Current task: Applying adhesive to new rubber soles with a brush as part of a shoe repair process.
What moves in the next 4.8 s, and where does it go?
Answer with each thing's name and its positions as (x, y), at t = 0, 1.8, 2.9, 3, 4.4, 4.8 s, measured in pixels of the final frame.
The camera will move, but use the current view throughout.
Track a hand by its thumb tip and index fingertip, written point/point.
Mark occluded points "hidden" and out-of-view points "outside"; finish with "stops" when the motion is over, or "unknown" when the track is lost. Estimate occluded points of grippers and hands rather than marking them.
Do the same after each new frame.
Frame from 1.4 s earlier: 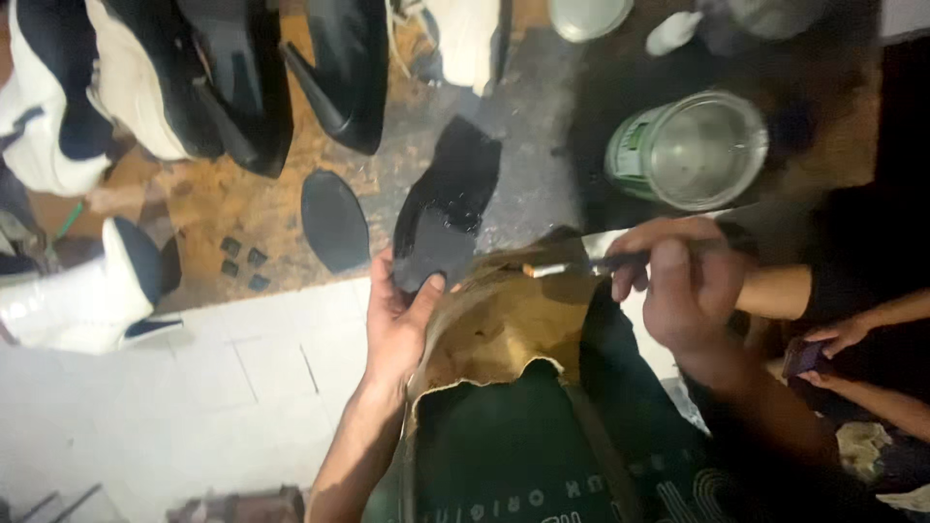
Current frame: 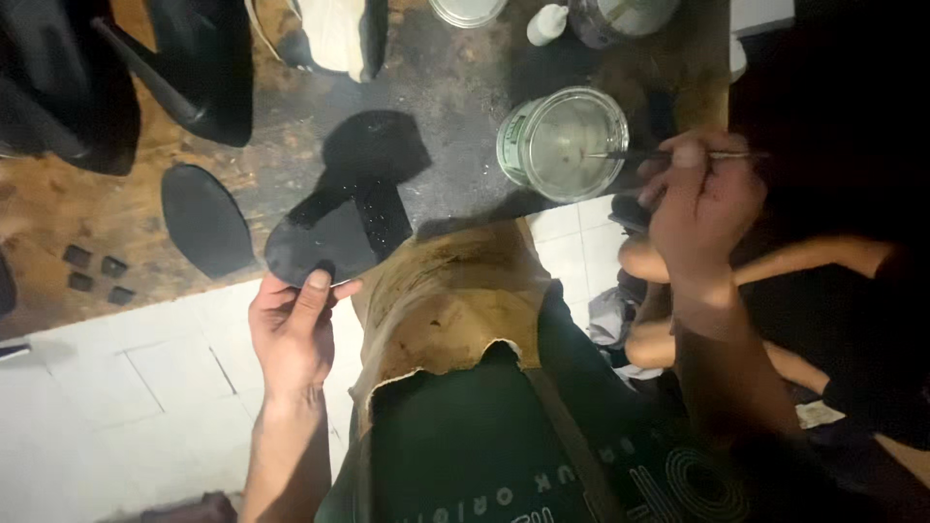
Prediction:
black rubber half sole: (339, 235) (338, 214) (318, 214) (316, 214) (334, 219) (337, 220)
thin glue brush: (676, 155) (483, 253) (357, 263) (353, 253) (354, 248) (346, 270)
left hand: (321, 279)/(313, 256) (330, 266)/(327, 240) (314, 278)/(306, 256) (313, 279)/(306, 257) (328, 281)/(315, 256) (330, 283)/(315, 255)
right hand: (691, 143)/(664, 156) (499, 267)/(510, 243) (352, 263)/(344, 251) (350, 259)/(347, 240) (354, 253)/(344, 238) (339, 285)/(336, 260)

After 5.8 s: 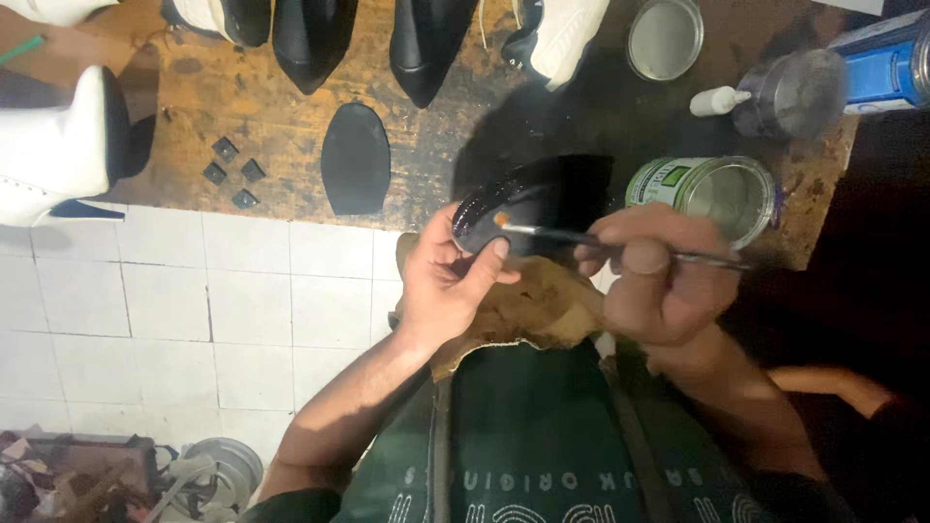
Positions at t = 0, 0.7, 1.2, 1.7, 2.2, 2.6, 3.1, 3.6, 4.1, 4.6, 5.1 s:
black rubber half sole: (532, 205) (524, 216) (525, 218) (525, 222) (523, 224) (518, 232) (515, 229) (499, 220) (504, 229) (509, 219) (472, 214)
thin glue brush: (622, 245) (567, 254) (555, 264) (554, 269) (574, 281) (605, 231) (632, 234) (697, 212) (613, 157) (568, 127) (533, 125)
left hand: (501, 251)/(491, 217) (495, 249)/(498, 240) (495, 249)/(497, 237) (491, 256)/(494, 232) (491, 256)/(492, 230) (488, 252)/(489, 229) (486, 245)/(487, 234) (472, 241)/(469, 231) (474, 206)/(493, 205) (447, 195)/(473, 198) (433, 184)/(479, 180)
right hand: (631, 242)/(598, 232) (565, 242)/(545, 231) (552, 259)/(529, 241) (598, 246)/(573, 220) (567, 287)/(537, 270) (604, 253)/(584, 228) (625, 252)/(598, 234) (711, 219)/(682, 199) (586, 210)/(608, 155) (507, 213)/(557, 128) (482, 204)/(531, 119)

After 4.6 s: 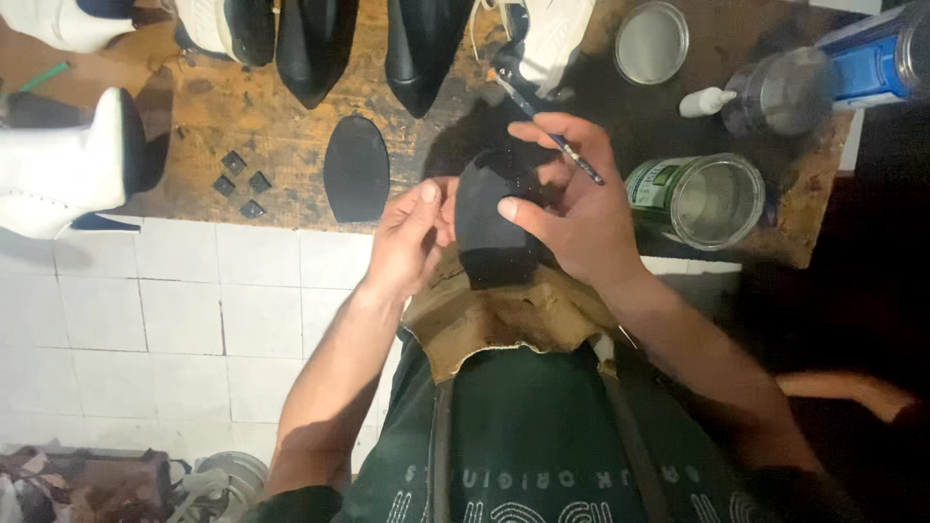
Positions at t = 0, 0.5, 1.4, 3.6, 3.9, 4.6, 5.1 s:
black rubber half sole: (498, 218) (460, 212) (463, 230) (553, 234) (559, 235) stops
thin glue brush: (548, 126) (515, 126) (771, 238) hidden (697, 235) (669, 218) (678, 214)
left hand: (439, 197)/(465, 200) (423, 184)/(466, 179) (432, 217)/(457, 162) (527, 214)/(553, 169) (527, 217)/(563, 168) (530, 220)/(567, 171) (535, 217)/(571, 172)
right hand: (494, 210)/(538, 127) (469, 202)/(513, 120) (830, 257)/(789, 246) unknown

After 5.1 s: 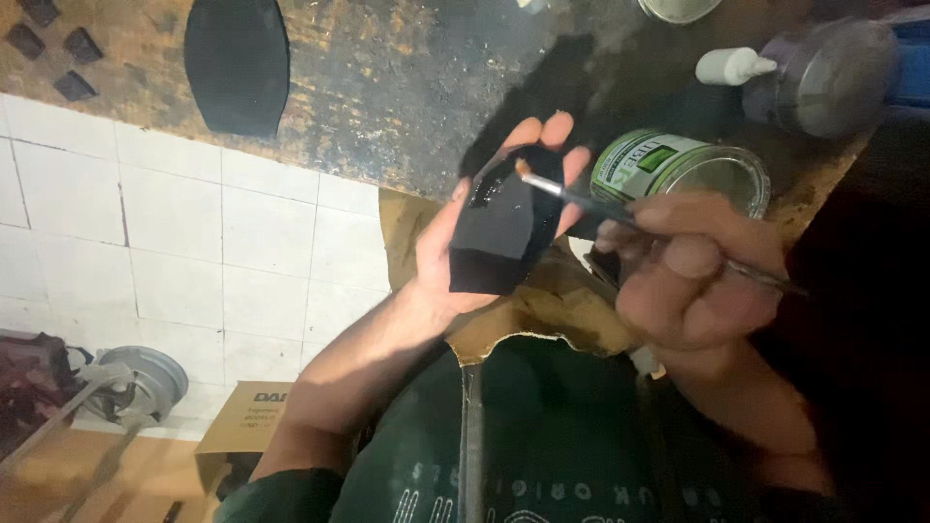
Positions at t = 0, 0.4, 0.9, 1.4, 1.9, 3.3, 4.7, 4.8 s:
black rubber half sole: (504, 221) (505, 221) (506, 223) (503, 222) (506, 232) (516, 243) (436, 224) (442, 226)
thin glue brush: (661, 232) (646, 237) (640, 239) (634, 236) (614, 239) (633, 219) (813, 227) (809, 227)
left hand: (468, 186)/(535, 126) (470, 190)/(532, 130) (470, 185)/(535, 130) (468, 186)/(534, 129) (473, 188)/(540, 134) (486, 184)/(552, 142) (424, 176)/(443, 124) (427, 174)/(448, 126)
right hand: (687, 216)/(645, 213) (652, 221)/(611, 213) (646, 232)/(604, 216) (637, 230)/(599, 220) (622, 234)/(583, 228) (674, 211)/(630, 207) (845, 215)/(799, 218) (841, 212)/(794, 219)

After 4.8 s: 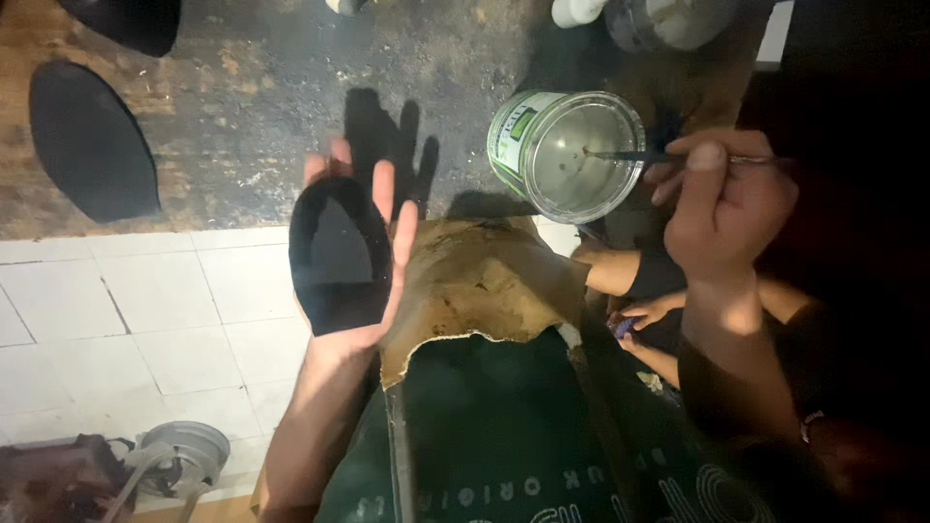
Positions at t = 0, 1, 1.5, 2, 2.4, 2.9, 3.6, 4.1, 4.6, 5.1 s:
black rubber half sole: (340, 257) (354, 242) (363, 250) (368, 262) (365, 262) (373, 261) (366, 261) (364, 263) (370, 248) (368, 246)
thin glue brush: (689, 158) (787, 111) (467, 264) (446, 255) (452, 270) (458, 263) (403, 314) (461, 301) (741, 204) (674, 165)
left hand: (306, 213)/(312, 159) (303, 219)/(346, 139) (295, 236)/(375, 137) (302, 244)/(388, 143) (304, 241)/(383, 146) (310, 240)/(391, 144) (306, 239)/(379, 144) (300, 240)/(370, 146) (314, 224)/(369, 140) (302, 215)/(362, 139)
right hand: (709, 137)/(676, 153) (838, 158)/(808, 137) (465, 257)/(450, 260) (450, 235)/(426, 254) (444, 262)/(428, 267) (452, 261)/(443, 249) (394, 314)/(402, 318) (462, 299)/(451, 296) (781, 201)/(762, 195) (686, 154)/(666, 156)

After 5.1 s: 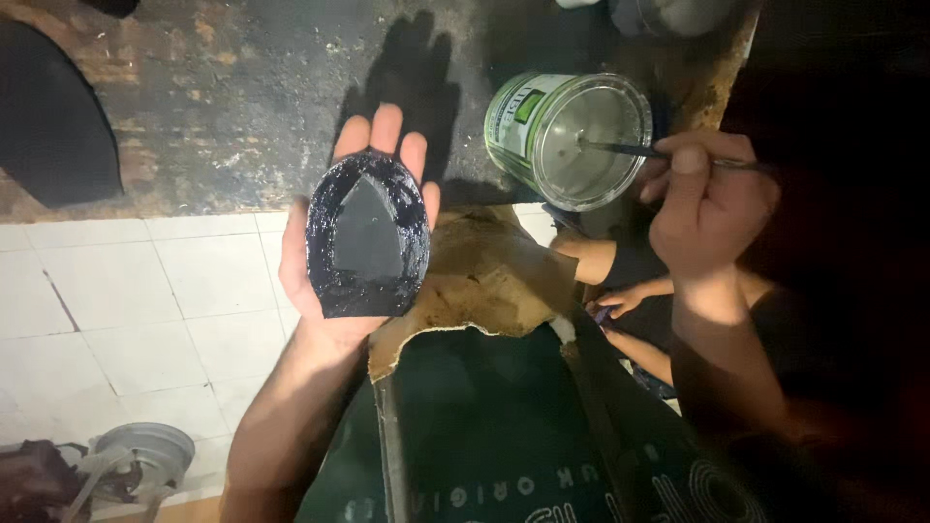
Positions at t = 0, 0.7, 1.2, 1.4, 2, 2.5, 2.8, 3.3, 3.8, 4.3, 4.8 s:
black rubber half sole: (368, 237) (373, 239) (378, 245) (374, 248) (388, 244) (389, 243) (385, 246) (383, 244) (388, 237) (384, 235) (363, 224)
thin glue brush: (677, 155) (786, 139) (603, 274) (510, 246) (493, 250) (474, 263) (521, 226) (486, 246) (453, 273) (455, 279) (720, 186)
left hand: (299, 204)/(359, 123) (306, 213)/(377, 125) (304, 219)/(391, 122) (307, 227)/(391, 128) (323, 217)/(404, 122) (327, 215)/(405, 123) (322, 216)/(394, 124) (317, 213)/(394, 120) (323, 205)/(397, 116) (319, 199)/(393, 112) (307, 190)/(353, 121)
right hand: (692, 145)/(669, 147) (867, 134)/(827, 142) (690, 307)/(655, 283) (515, 259)/(501, 229) (493, 252)/(475, 242) (474, 251)/(452, 254) (527, 225)/(502, 215) (482, 233)/(459, 244) (448, 266)/(430, 267) (451, 268)/(438, 276) (836, 215)/(792, 176)

